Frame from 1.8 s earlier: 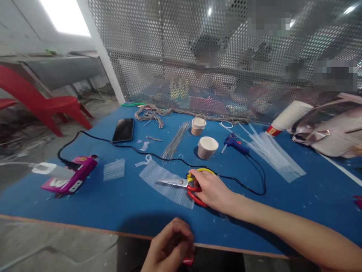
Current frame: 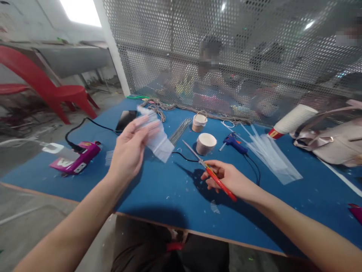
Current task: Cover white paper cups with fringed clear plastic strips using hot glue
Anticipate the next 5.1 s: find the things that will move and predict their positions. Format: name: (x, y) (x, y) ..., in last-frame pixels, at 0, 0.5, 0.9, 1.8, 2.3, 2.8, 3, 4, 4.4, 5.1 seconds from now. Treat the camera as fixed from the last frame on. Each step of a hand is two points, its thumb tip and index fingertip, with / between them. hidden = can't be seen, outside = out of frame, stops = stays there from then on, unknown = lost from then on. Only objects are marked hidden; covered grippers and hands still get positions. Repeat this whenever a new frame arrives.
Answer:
scissors with red and yellow handles: (209, 169) (214, 178) (188, 181) (214, 174) (221, 190) (223, 203) (222, 202) (221, 198) (221, 196) (221, 195)
long pleated clear plastic strip: (155, 134) (166, 172) (165, 173) (168, 171) (167, 168) (170, 169) (171, 169) (173, 170) stops
left hand: (152, 132)/(152, 123) (167, 196)/(174, 187) (161, 211)/(162, 206) (181, 178)/(180, 172) (173, 174)/(173, 173) (181, 173)/(177, 175) (184, 175)/(180, 177) (192, 179)/(186, 179) (193, 178)/(188, 182) (195, 179)/(190, 180)
right hand: (204, 184)/(201, 167) (207, 189)/(205, 174) (189, 189)/(186, 177) (210, 188)/(208, 170) (216, 197)/(213, 197) (219, 221)/(217, 204) (218, 221)/(217, 205) (214, 214)/(215, 201) (214, 211)/(216, 199) (213, 208)/(216, 197)

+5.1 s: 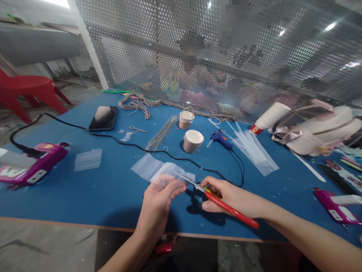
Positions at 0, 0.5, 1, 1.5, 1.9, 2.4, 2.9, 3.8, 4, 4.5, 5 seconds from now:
left hand: (181, 180)/(176, 181) (181, 180)/(171, 176) (180, 179)/(171, 175) (180, 180)/(169, 172) (184, 183)/(171, 169) (182, 183)/(169, 167) (182, 183)/(169, 168) (182, 183)/(169, 168) (183, 182)/(170, 168) (173, 183)/(174, 174) (175, 180)/(167, 169)
right hand: (200, 209)/(203, 196) (201, 208)/(205, 197) (201, 207)/(206, 197) (202, 208)/(209, 199) (199, 207)/(203, 197) (198, 206)/(203, 197) (197, 205)/(205, 199) (198, 205)/(203, 199) (197, 206)/(205, 199) (203, 211)/(211, 201) (200, 216)/(204, 202)

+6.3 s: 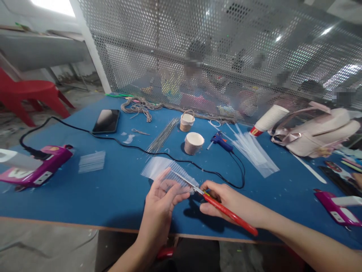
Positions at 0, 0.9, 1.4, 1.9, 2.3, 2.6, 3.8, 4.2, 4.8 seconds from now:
long pleated clear plastic strip: (168, 172) (169, 172) (169, 173) (169, 173) (169, 173) (165, 172) (171, 147) (182, 165) (184, 164)
left hand: (179, 183)/(169, 171) (183, 185)/(168, 169) (188, 188)/(172, 172) (187, 188)/(172, 172) (187, 188)/(171, 172) (177, 183)/(161, 166) (175, 149)/(172, 138) (174, 214)/(176, 199) (157, 142)/(159, 132)
right hand: (197, 211)/(203, 202) (199, 211)/(207, 203) (196, 208)/(200, 200) (196, 206)/(201, 199) (196, 205)/(205, 202) (205, 213)/(205, 197) (196, 145)/(193, 143) (204, 157)/(202, 159) (203, 156)/(199, 155)

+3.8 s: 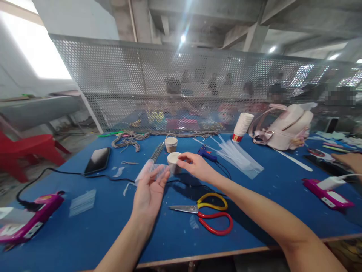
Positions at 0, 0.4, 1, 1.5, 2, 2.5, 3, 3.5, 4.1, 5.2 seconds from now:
long pleated clear plastic strip: (155, 172) (168, 186) (169, 185) (168, 180) (167, 174) stops
left hand: (158, 173)/(154, 163) (163, 238)/(166, 222) (139, 170)/(141, 161) (167, 181)/(167, 184) (168, 170)/(165, 175) (170, 164)/(167, 169) (169, 164)/(167, 166) (169, 166)/(173, 166) (170, 171)/(171, 167) (170, 167)/(167, 168)
right hand: (178, 164)/(176, 163) (187, 174)/(186, 176) (186, 173)/(182, 173) (183, 170)/(182, 171) (186, 165)/(185, 166) (187, 161)/(187, 162) (187, 162)/(188, 162) (186, 165)/(186, 163) (187, 172)/(187, 172) (189, 167)/(187, 168)

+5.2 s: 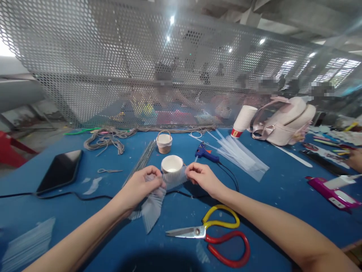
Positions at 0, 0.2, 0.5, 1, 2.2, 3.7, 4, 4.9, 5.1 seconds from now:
long pleated clear plastic strip: (162, 186) (164, 184) (165, 183) (165, 182) (154, 189) (157, 170) (156, 172) (157, 173) (158, 175)
left hand: (165, 180)/(161, 180) (168, 178)/(166, 181) (168, 177)/(166, 182) (168, 175)/(165, 182) (158, 182)/(159, 177) (158, 167)/(157, 171) (156, 169)/(156, 168) (159, 170)/(158, 170) (158, 174)/(159, 173)
right hand: (189, 175)/(187, 176) (188, 175)/(185, 173) (185, 170)/(185, 172) (183, 166)/(185, 170) stops

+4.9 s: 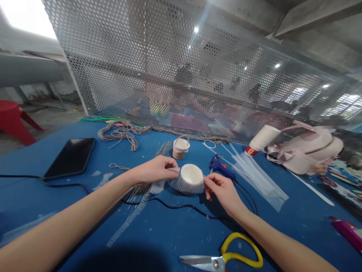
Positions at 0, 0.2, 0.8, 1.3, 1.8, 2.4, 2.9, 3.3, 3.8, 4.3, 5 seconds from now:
scissors with red and yellow handles: (227, 264) (227, 264) (227, 264) (227, 264) (227, 264) (227, 264) (227, 264) (227, 264) (229, 268) (228, 260) (135, 221)
long pleated clear plastic strip: (175, 179) (176, 181) (175, 177) (176, 177) (176, 177) (176, 182) (140, 211) (105, 235) outside outside outside
left hand: (178, 177)/(177, 177) (177, 181)/(177, 180) (178, 176)/(177, 177) (180, 173)/(178, 175) (181, 173)/(178, 175) (180, 178)/(175, 184) (146, 214)/(142, 206) (104, 244)/(93, 246) (100, 258)/(94, 250) outside/(88, 260) outside/(132, 255)
right hand: (203, 177)/(205, 187) (203, 177)/(205, 187) (203, 177)/(205, 186) (203, 178)/(205, 187) (203, 178)/(205, 187) (211, 176)/(212, 185) (187, 163)/(191, 172) (153, 167)/(157, 171) outside outside/(234, 266) outside/(133, 219)

